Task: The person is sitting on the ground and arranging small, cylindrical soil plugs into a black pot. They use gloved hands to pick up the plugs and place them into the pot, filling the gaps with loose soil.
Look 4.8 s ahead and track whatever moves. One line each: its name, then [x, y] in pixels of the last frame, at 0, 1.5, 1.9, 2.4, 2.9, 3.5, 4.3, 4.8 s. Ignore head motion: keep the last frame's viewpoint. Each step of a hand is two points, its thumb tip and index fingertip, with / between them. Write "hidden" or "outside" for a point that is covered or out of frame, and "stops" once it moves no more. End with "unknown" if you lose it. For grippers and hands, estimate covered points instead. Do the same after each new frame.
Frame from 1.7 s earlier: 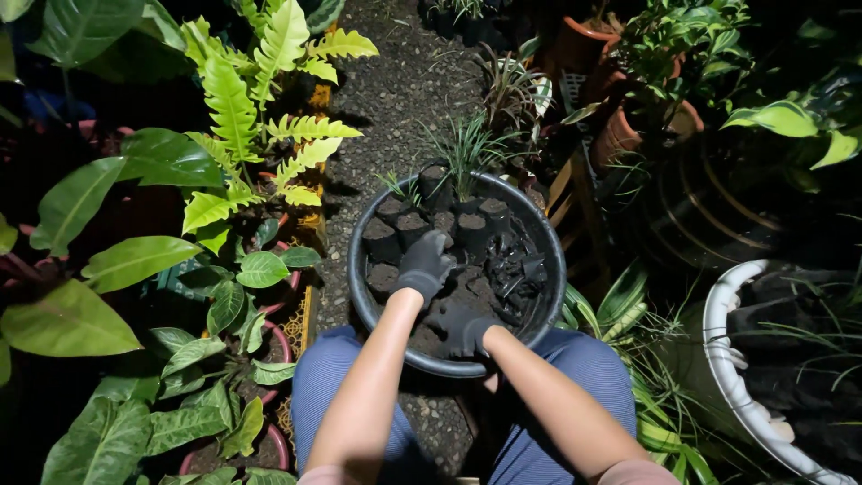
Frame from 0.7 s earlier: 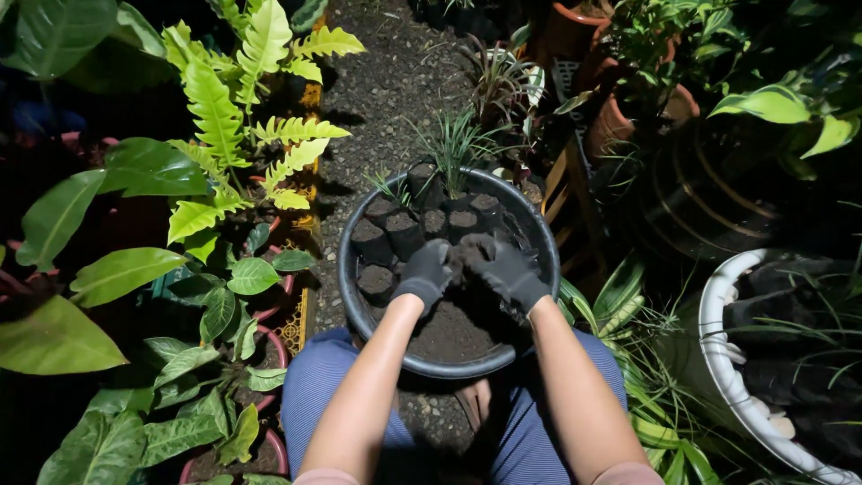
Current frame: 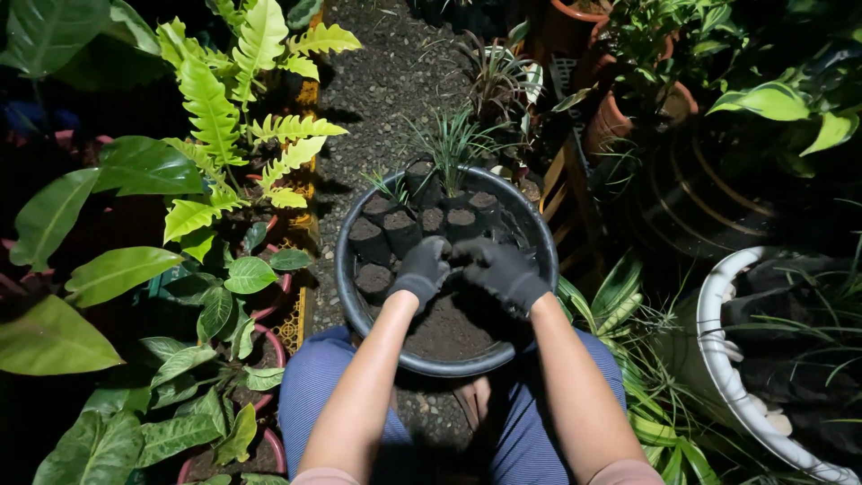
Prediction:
left hand: [449, 274]/[450, 256] [438, 258]/[435, 256] [418, 255]/[426, 249] [415, 248]/[449, 241] [421, 247]/[451, 244] [428, 245]/[453, 245] [416, 253]/[447, 248] [422, 251]/[450, 249]
right hand: [463, 274]/[457, 249] [464, 246]/[473, 244] [452, 240]/[474, 244] [457, 267]/[457, 248] [471, 255]/[478, 244] [493, 246]/[488, 217] [465, 255]/[471, 234] [498, 238]/[493, 210]

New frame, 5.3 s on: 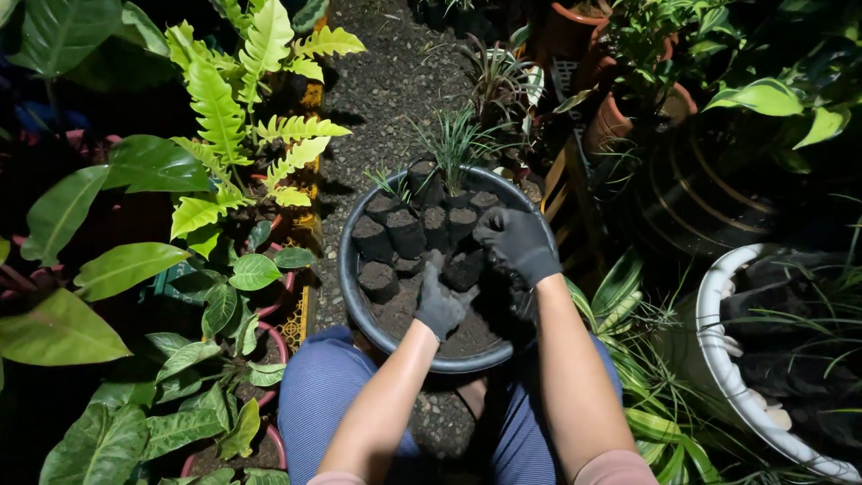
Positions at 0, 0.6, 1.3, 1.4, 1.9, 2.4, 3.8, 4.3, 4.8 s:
small black plastic seedling bag: [463, 267] [453, 269] [422, 243] [428, 244] [429, 252] [438, 269] [434, 255] [461, 229] [429, 247]
left hand: [431, 254]/[453, 250] [428, 254]/[447, 254] [392, 225]/[408, 224] [393, 224]/[410, 223] [395, 231]/[418, 228] [417, 245]/[430, 245] [413, 248]/[440, 240] [412, 222]/[442, 221] [398, 228]/[426, 220]
right hand: [477, 239]/[486, 237] [457, 257]/[460, 236] [410, 325]/[413, 314] [411, 327]/[415, 315] [428, 325]/[432, 312] [465, 276]/[468, 258] [469, 244]/[472, 212] [441, 251]/[482, 206] [464, 236]/[481, 202]

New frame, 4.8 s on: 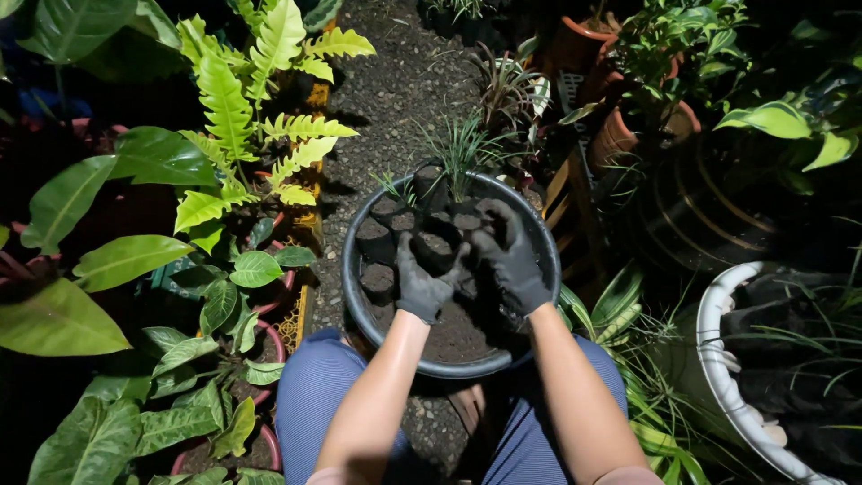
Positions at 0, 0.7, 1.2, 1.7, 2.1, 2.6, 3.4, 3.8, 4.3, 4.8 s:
small black plastic seedling bag: [435, 249] [444, 254] [438, 260] [449, 266] [450, 262] [437, 246] [442, 252] [437, 254] [441, 268] [448, 265]
left hand: [404, 229]/[433, 222] [414, 238]/[427, 229] [425, 236]/[431, 239] [430, 248]/[444, 244] [419, 244]/[443, 238] [409, 224]/[427, 227] [413, 229]/[430, 234] [410, 229]/[425, 228] [428, 253]/[433, 247] [432, 240]/[441, 239]
right hand: [471, 239]/[489, 206] [441, 350]/[439, 339] [481, 280]/[483, 274] [475, 243]/[471, 232] [505, 242]/[505, 222] [456, 380]/[455, 348] [448, 374]/[443, 349] [451, 362]/[446, 345] [477, 264]/[473, 231] [480, 250]/[471, 214]

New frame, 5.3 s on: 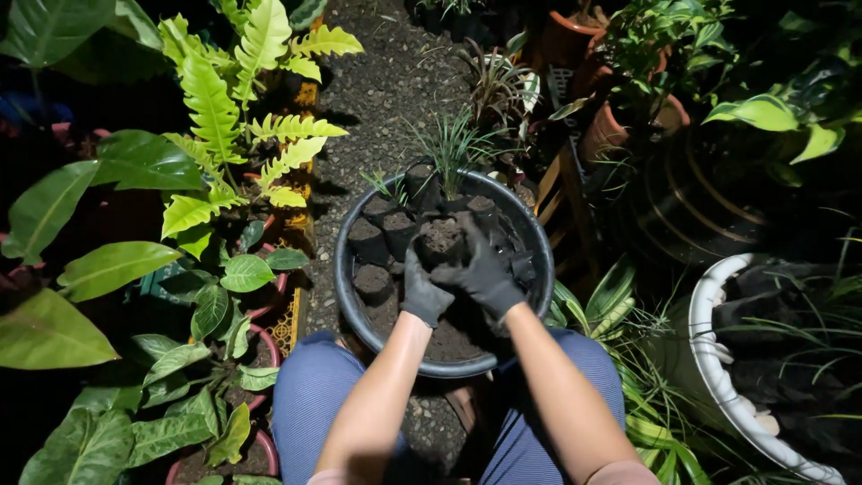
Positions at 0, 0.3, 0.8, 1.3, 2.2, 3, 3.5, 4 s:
small black plastic seedling bag: [440, 245] [460, 232] [442, 250] [435, 251] [384, 241] [450, 233] stops
left hand: [409, 230]/[434, 234] [411, 229]/[441, 226] [410, 233]/[434, 236] [410, 241]/[421, 230] [354, 245]/[392, 226] [412, 237]/[435, 231] [423, 219]/[437, 229] [417, 225]/[440, 215]
right hand: [444, 261]/[463, 213] [446, 263]/[478, 217] [458, 249]/[477, 208] [486, 222]/[479, 215] [447, 229]/[452, 219] [454, 235]/[479, 195] [434, 257]/[476, 205] [434, 256]/[475, 210]

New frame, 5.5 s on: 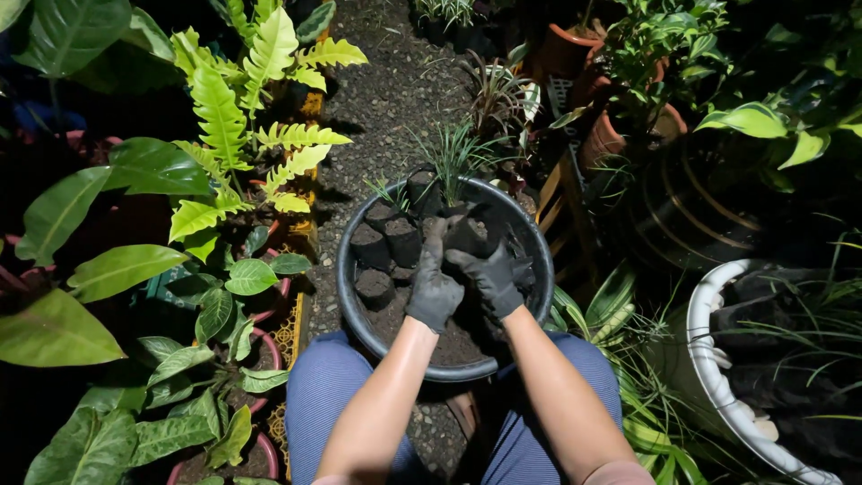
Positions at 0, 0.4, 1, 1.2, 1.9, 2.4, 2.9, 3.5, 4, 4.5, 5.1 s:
small black plastic seedling bag: [466, 240] [444, 250] [434, 253] [417, 250] [427, 251] [424, 258] [435, 269] [442, 252] [455, 253] stops
left hand: [449, 248]/[449, 221] [408, 227]/[432, 226] [401, 238]/[433, 236] [383, 227]/[417, 227] [398, 225]/[419, 228] [398, 235]/[421, 235] [414, 251]/[432, 251] [411, 239]/[439, 241] [409, 236]/[436, 234] [425, 237]/[440, 238] [407, 239]/[435, 238]
right hand: [467, 255]/[468, 221] [431, 286]/[459, 219] [450, 261]/[469, 212] [458, 257]/[458, 244] [431, 346]/[425, 332] [462, 305]/[455, 295] [461, 261]/[455, 236] [437, 281]/[455, 222] [436, 279]/[460, 227] [434, 262]/[479, 224] [436, 268]/[474, 224]

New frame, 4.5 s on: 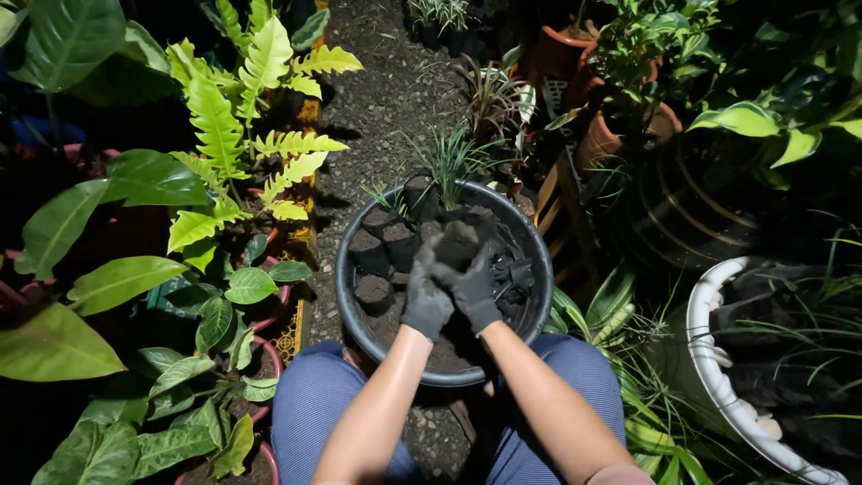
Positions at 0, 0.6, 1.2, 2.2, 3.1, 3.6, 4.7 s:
small black plastic seedling bag: [455, 248] [455, 254] [412, 243] [422, 259] [404, 256] [409, 256] [412, 265]
left hand: [423, 243]/[437, 243] [405, 245]/[433, 243] [381, 229]/[407, 220] [396, 232]/[419, 244] [373, 229]/[394, 241] [381, 228]/[397, 240] [383, 238]/[402, 249]
right hand: [433, 268]/[477, 228] [435, 273]/[471, 228] [458, 304]/[458, 283] [425, 353]/[427, 330] [435, 288]/[433, 275] [433, 288]/[429, 277] [432, 329]/[437, 327]

